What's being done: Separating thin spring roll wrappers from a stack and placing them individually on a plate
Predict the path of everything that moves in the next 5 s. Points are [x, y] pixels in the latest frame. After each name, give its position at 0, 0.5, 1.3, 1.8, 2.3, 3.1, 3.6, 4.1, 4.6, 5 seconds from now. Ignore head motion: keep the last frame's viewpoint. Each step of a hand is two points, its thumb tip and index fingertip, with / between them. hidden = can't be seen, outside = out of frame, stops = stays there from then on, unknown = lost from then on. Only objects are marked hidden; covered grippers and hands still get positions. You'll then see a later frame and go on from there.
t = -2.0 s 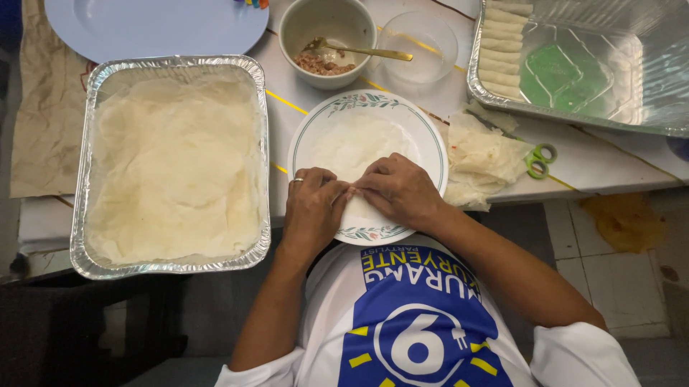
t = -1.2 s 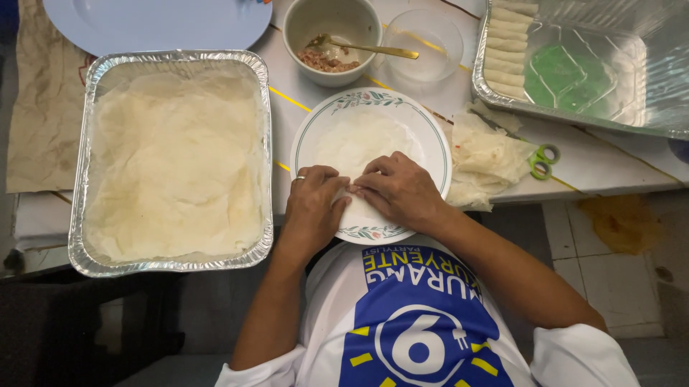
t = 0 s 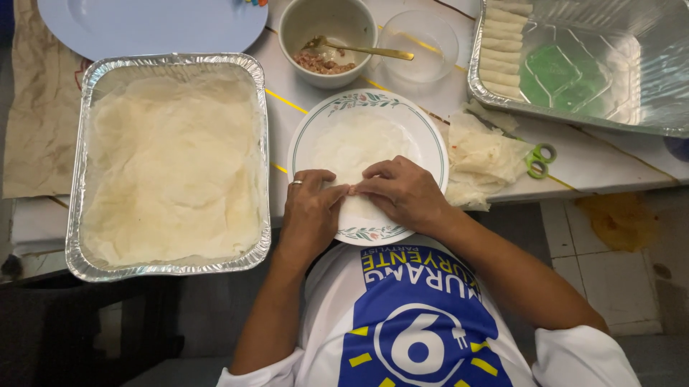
pink minced meat filling strip: [353, 190] [357, 191] [367, 188] [367, 189] [363, 190] [369, 189] [368, 189] [368, 189] [366, 189] [372, 189]
right hand: [365, 191]/[359, 186] [364, 190]/[363, 185] [386, 188]/[382, 175] [388, 191]/[386, 181] [377, 193]/[376, 183] [385, 187]/[380, 176] [390, 188]/[385, 176] [385, 189]/[380, 183] [380, 193]/[375, 183] [406, 183]/[395, 168]

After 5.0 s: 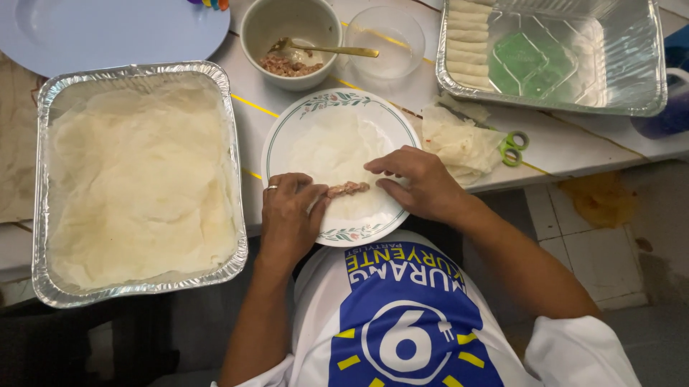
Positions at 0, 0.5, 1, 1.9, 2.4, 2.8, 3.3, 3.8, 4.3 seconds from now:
pink minced meat filling strip: [347, 189] [347, 189] [344, 189] [339, 190] [336, 188] [330, 192] [332, 191] [342, 189] [339, 190]
right hand: [380, 182]/[368, 167] [370, 184]/[362, 177] [355, 197]/[354, 181] [346, 196]/[342, 183] [340, 197]/[342, 183] [333, 193]/[339, 186] [338, 194]/[333, 188] [348, 197]/[344, 175] [349, 192]/[345, 179]

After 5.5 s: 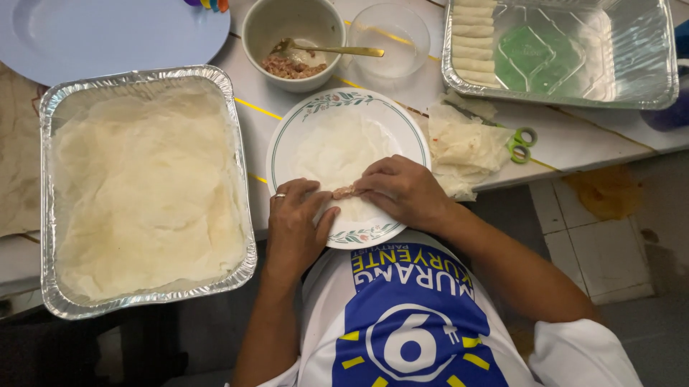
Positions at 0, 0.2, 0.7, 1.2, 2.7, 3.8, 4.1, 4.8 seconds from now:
right hand: [363, 194]/[358, 186] [361, 191]/[359, 188] [358, 195]/[356, 184] [360, 193]/[358, 188] [373, 188]/[369, 184] [376, 186]/[368, 169] [383, 186]/[376, 176] [381, 188]/[375, 183]

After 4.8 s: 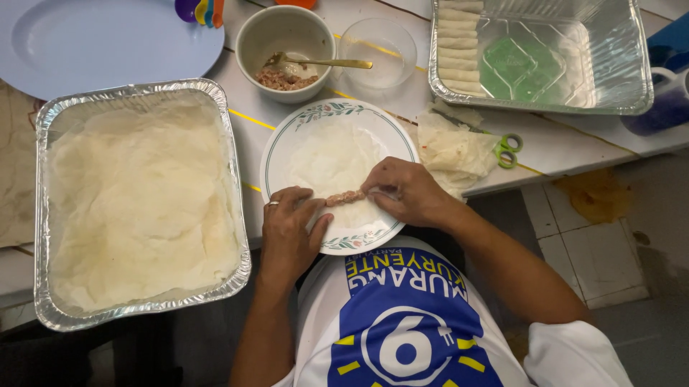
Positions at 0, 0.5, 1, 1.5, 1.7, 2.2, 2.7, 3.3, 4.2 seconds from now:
right hand: [372, 193]/[365, 189] [355, 202]/[348, 191] [355, 201]/[351, 193] [355, 203]/[350, 186] [349, 206]/[344, 198] [350, 206]/[347, 193] [354, 203]/[344, 187] [359, 203]/[350, 179] [361, 203]/[357, 182]

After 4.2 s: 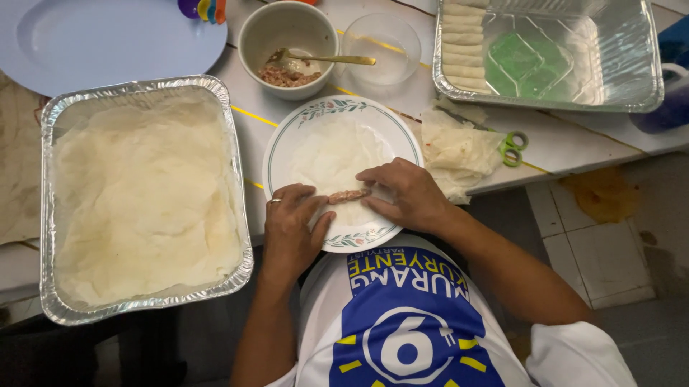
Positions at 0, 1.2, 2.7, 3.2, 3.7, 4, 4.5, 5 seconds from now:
pink minced meat filling strip: [348, 196] [335, 198] [334, 199] [334, 200] [343, 197] stops
right hand: [364, 200]/[360, 179] [335, 205]/[334, 192] [345, 200]/[342, 193] [338, 204]/[337, 192] [347, 208]/[339, 181] [356, 198]/[353, 191] [349, 198]/[347, 193] [361, 195]/[356, 175]

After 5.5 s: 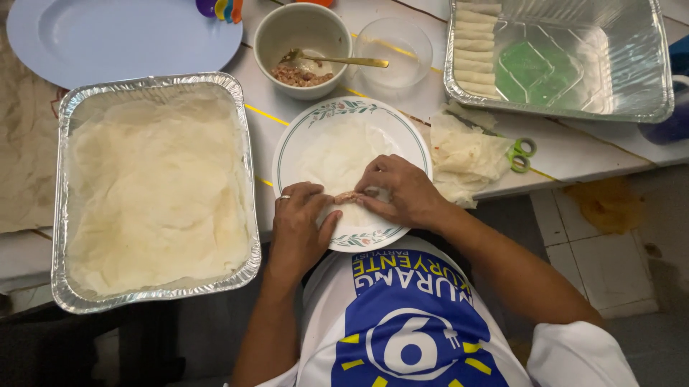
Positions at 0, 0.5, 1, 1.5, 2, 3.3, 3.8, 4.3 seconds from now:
right hand: [358, 200]/[356, 190] [361, 202]/[355, 189] [371, 196]/[364, 186] [372, 198]/[368, 180] [376, 197]/[368, 192] [379, 195]/[376, 191] [367, 196]/[364, 191] [368, 198]/[364, 179]

